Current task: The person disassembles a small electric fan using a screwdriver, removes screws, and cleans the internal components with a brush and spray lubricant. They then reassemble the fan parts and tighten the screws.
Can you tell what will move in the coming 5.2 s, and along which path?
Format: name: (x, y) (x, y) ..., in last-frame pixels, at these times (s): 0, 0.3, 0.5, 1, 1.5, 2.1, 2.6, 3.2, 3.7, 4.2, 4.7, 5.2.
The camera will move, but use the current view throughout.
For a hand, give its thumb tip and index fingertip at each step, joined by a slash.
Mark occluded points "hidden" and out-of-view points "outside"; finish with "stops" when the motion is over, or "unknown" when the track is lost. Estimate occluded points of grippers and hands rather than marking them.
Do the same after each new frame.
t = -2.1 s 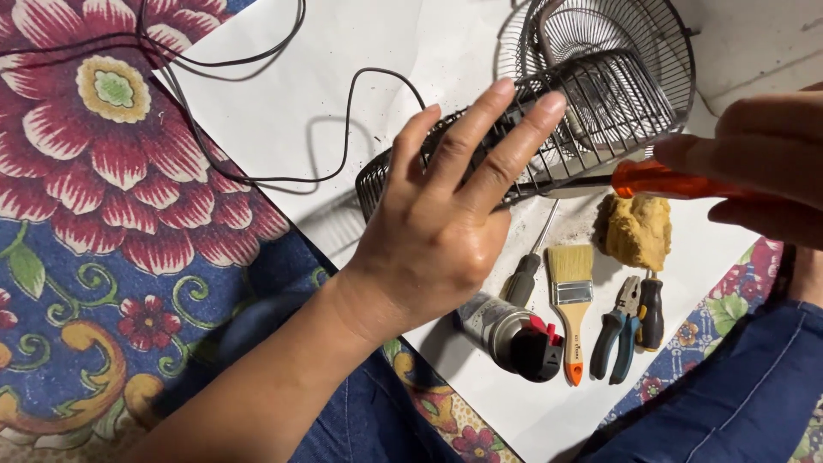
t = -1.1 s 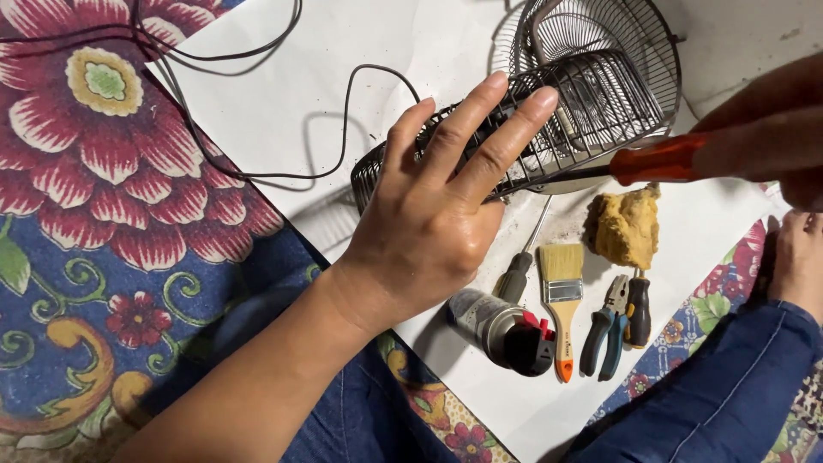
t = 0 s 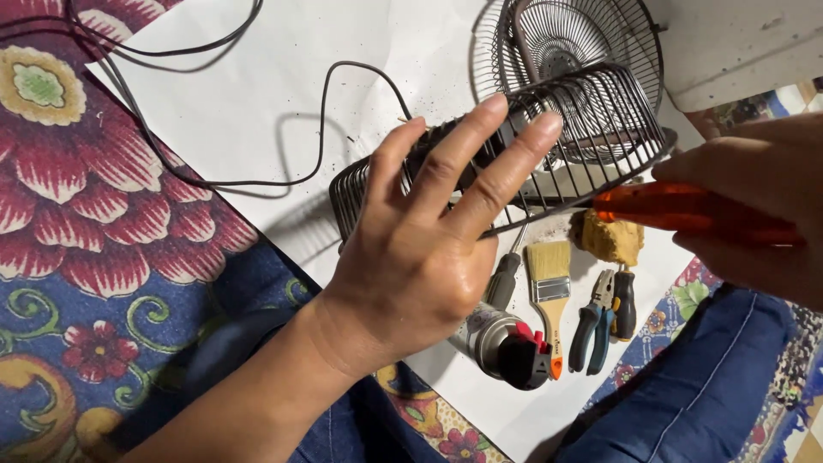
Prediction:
small black fan with wire cage: (504, 157) (499, 140) (497, 151) (506, 148) (518, 145) (520, 142) (521, 139) (519, 139) (505, 152) (507, 162) (501, 167) (503, 154)
orange-handled screwdriver: (643, 206) (627, 204) (623, 208) (625, 196) (683, 243) (628, 207) (632, 203) (631, 203) (627, 172) (649, 170) (636, 185) (629, 183)
left hand: (475, 227)/(449, 255) (467, 211)/(447, 241) (471, 221)/(456, 238) (478, 214)/(456, 239) (466, 219)/(447, 258) (468, 219)/(449, 255) (473, 214)/(456, 247) (475, 216)/(454, 249) (476, 221)/(455, 253) (491, 222)/(466, 251) (490, 219)/(467, 254) (461, 213)/(453, 243)
right hand: (688, 237)/(647, 182) (684, 232)/(686, 223) (669, 237)/(687, 223) (671, 214)/(701, 210) (746, 264)/(751, 230) (691, 230)/(687, 190) (688, 225)/(685, 186) (693, 226)/(690, 186) (680, 198)/(675, 157) (689, 174)/(707, 131) (686, 166)/(706, 125) (674, 170)/(690, 131)

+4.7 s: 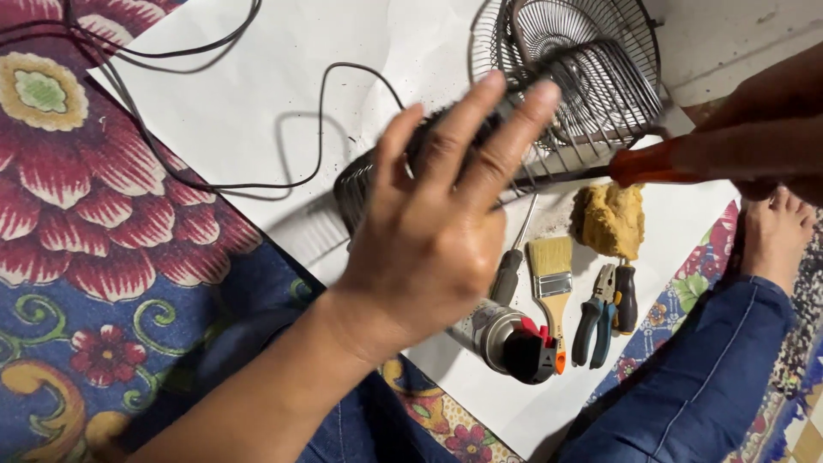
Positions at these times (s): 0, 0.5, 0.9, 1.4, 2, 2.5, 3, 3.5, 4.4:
small black fan with wire cage: (502, 141) (504, 127) (505, 120) (514, 127) (522, 121) (524, 146) (537, 148) (546, 165) (495, 164)
orange-handled screwdriver: (639, 166) (633, 164) (631, 167) (637, 171) (644, 293) (563, 283) stops
spray lubricant can: (499, 337) (499, 337) (499, 337) (499, 337) (499, 337) (499, 337) (499, 337) (481, 327) (471, 309)
left hand: (492, 194)/(470, 231) (463, 188)/(456, 219) (461, 189)/(460, 209) (471, 201)/(456, 224) (474, 214)/(446, 227) (471, 244)/(459, 233) (494, 251)/(476, 234) (500, 269)/(484, 266) (486, 252)/(453, 260)
right hand: (689, 143)/(708, 100) (676, 148)/(692, 107) (667, 170)/(675, 132) (694, 196)/(664, 139) (647, 339)/(655, 300) (548, 309)/(573, 275) (509, 380)/(544, 298) (446, 337)/(495, 282) (466, 280)/(469, 239)

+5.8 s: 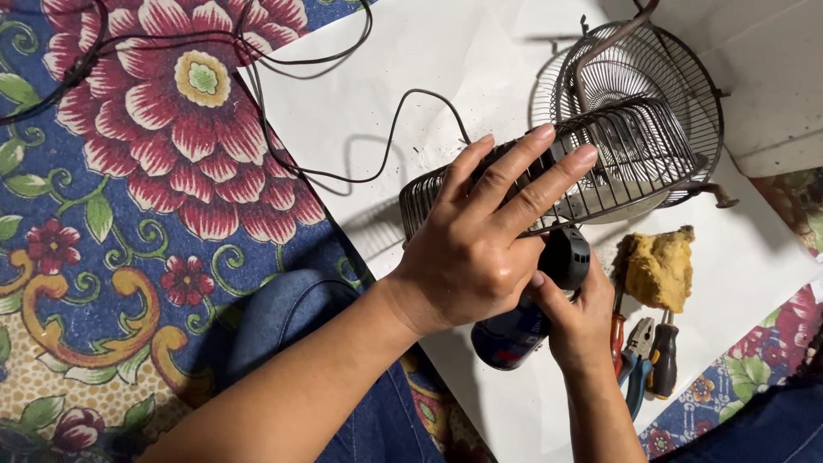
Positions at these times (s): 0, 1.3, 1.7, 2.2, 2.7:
small black fan with wire cage: (553, 175) (632, 165) (578, 167) (561, 162) (567, 144)
spray lubricant can: (527, 306) (541, 362) (538, 411) (539, 382) (539, 382)
left hand: (537, 243)/(504, 263) (589, 190)/(592, 128) (514, 163)/(550, 83) (578, 127)/(523, 52) (587, 109)/(531, 3)
right hand: (535, 275)/(547, 247) (504, 397)/(557, 323) (515, 458)/(552, 380) (591, 418)/(614, 362) (610, 189)/(624, 138)

